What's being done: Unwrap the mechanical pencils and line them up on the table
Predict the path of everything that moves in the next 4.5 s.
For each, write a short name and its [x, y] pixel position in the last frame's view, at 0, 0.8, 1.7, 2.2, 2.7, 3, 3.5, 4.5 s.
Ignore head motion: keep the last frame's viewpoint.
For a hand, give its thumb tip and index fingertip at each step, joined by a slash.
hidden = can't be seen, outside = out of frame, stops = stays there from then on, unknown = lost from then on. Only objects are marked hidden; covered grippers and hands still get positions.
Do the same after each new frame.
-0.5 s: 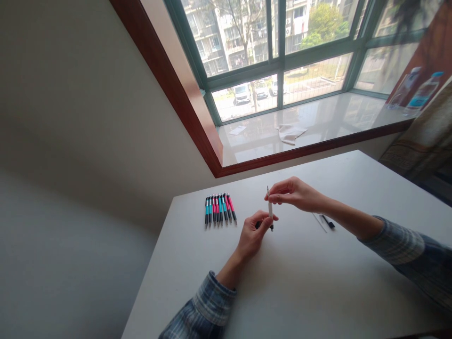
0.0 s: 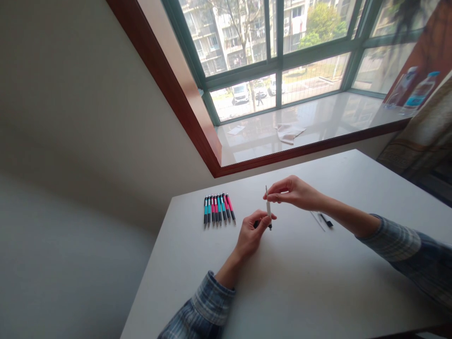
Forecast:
white pencil barrel with black clicker: [268, 208] [267, 208] [278, 215] [281, 229] [291, 221] [289, 221] [287, 221] [285, 227]
black pencil grip with tip: [256, 224] [256, 224] [250, 219] [260, 236] [264, 223] [261, 223] [263, 224] [274, 217]
left hand: [272, 216]/[276, 221] [271, 215]/[275, 219] [260, 229]/[258, 212] [267, 242]/[252, 202] [267, 230]/[262, 218] [265, 230]/[259, 221] [291, 243]/[284, 237] [287, 245]/[289, 240]
right hand: [268, 200]/[265, 201] [267, 202]/[266, 206] [273, 214]/[273, 216] [264, 240]/[263, 238] [273, 225]/[269, 222] [271, 228]/[269, 227] [272, 229]/[271, 226] [289, 219]/[288, 217]

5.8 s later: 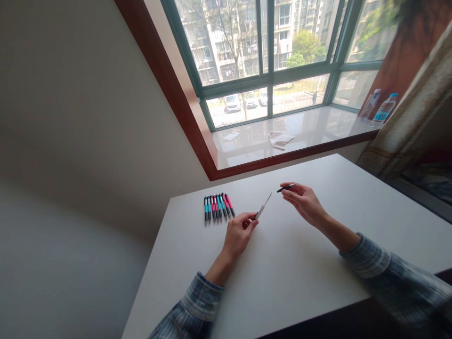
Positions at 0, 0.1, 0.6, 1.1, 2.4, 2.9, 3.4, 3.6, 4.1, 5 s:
black pencil grip with tip: [285, 188] [285, 187] [287, 185] [285, 187] [276, 199] stops
right hand: [282, 192]/[280, 187] [284, 190]/[280, 184] [286, 188]/[285, 181] [284, 191]/[282, 183] [277, 202]/[273, 195] [277, 203]/[273, 197] [275, 203]/[277, 203] [276, 203]/[273, 198] stops

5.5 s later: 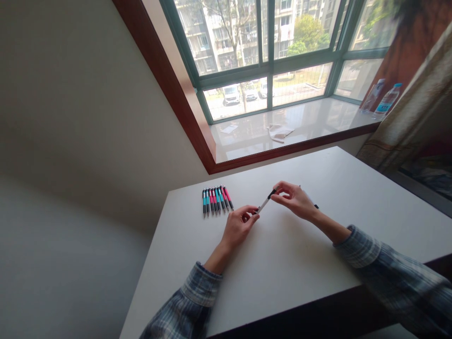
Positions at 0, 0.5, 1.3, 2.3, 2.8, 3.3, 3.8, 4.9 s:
white pencil barrel with black clicker: [263, 204] [264, 206] [263, 206] [264, 207] [264, 203] [262, 201] [263, 201] [253, 199]
black pencil grip with tip: [272, 194] [273, 195] [273, 194] [276, 195] [278, 194] [273, 190] [275, 193] [264, 210]
left hand: [260, 215]/[261, 212] [260, 216]/[261, 212] [260, 217]/[261, 212] [261, 217]/[261, 214] [257, 212]/[257, 212] [257, 209]/[256, 210] [255, 210]/[254, 211] [235, 206]/[238, 212]
right hand: [272, 197]/[271, 194] [272, 198]/[270, 195] [270, 199]/[270, 197] [271, 198]/[269, 198] [271, 195]/[276, 200] [276, 191]/[270, 187] [274, 191]/[277, 198] [264, 212]/[262, 210]

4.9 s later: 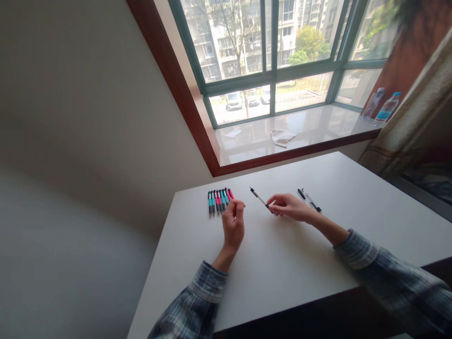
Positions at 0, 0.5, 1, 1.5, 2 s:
white pencil barrel with black clicker: [259, 198] [233, 194] stops
black pencil grip with tip: [269, 208] [240, 202] stops
left hand: [242, 203]/[245, 209] [250, 213]/[249, 224] [253, 211]/[252, 222] [254, 211]/[254, 221] [258, 210]/[256, 221]
right hand: [269, 210]/[267, 208] [241, 201]/[239, 200] [241, 204]/[238, 204] [254, 200]/[249, 199] [304, 194]/[297, 184]

